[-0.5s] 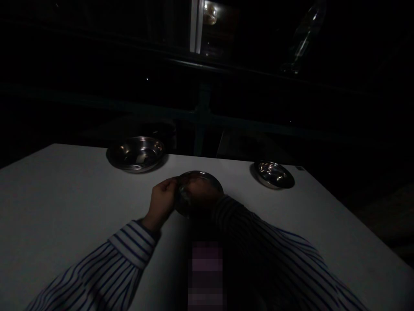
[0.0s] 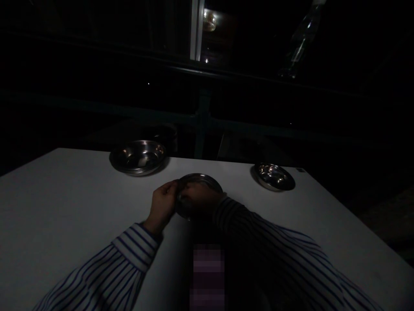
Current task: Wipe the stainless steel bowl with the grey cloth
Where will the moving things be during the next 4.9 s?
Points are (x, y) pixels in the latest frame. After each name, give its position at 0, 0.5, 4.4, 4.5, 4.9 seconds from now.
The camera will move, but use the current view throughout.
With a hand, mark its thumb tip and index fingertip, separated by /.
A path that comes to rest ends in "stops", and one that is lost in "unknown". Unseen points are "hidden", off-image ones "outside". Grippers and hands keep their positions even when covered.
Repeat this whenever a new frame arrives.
small stainless steel bowl: (199, 195) (199, 196) (199, 215) (196, 213) (197, 206)
left hand: (179, 182)/(182, 181) (177, 182)/(180, 181) (181, 184)/(185, 187) (183, 182)/(187, 187) (185, 183)/(189, 189)

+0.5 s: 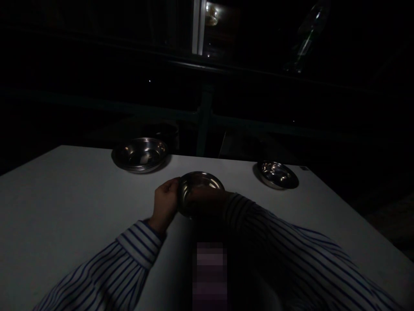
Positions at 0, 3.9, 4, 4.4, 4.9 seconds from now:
small stainless steel bowl: (201, 194) (202, 213) (199, 211) (199, 204) (197, 202)
left hand: (180, 180)/(182, 179) (184, 181)/(187, 185) (185, 180)/(189, 185) stops

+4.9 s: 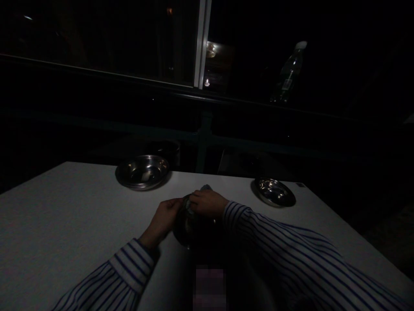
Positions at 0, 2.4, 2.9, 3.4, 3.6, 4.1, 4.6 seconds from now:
small stainless steel bowl: (198, 220) (203, 216) (203, 214) (200, 212) stops
grey cloth: (194, 203) hidden (192, 203) (184, 222) (185, 225) (218, 197) (190, 203)
left hand: (189, 199)/(191, 203) (184, 196)/(187, 201) (185, 196)/(189, 203) (178, 197)/(185, 202) (181, 200)/(186, 199) stops

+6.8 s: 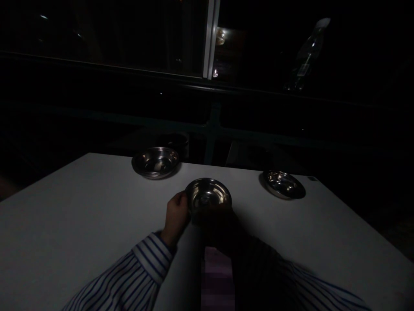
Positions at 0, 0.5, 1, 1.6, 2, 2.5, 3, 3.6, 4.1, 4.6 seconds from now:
grey cloth: (202, 216) (203, 220) (200, 219) (198, 218) (200, 219) (201, 219) (202, 220) (218, 220) (228, 214) (232, 205)
right hand: (200, 221)/(195, 216) (202, 224)/(196, 219) (201, 227)/(196, 221) (197, 227)/(194, 223) (200, 230)/(195, 226) (200, 231)/(194, 225) (201, 232)/(195, 227) (214, 232)/(209, 225) (220, 230)/(215, 217) (222, 228)/(218, 213)

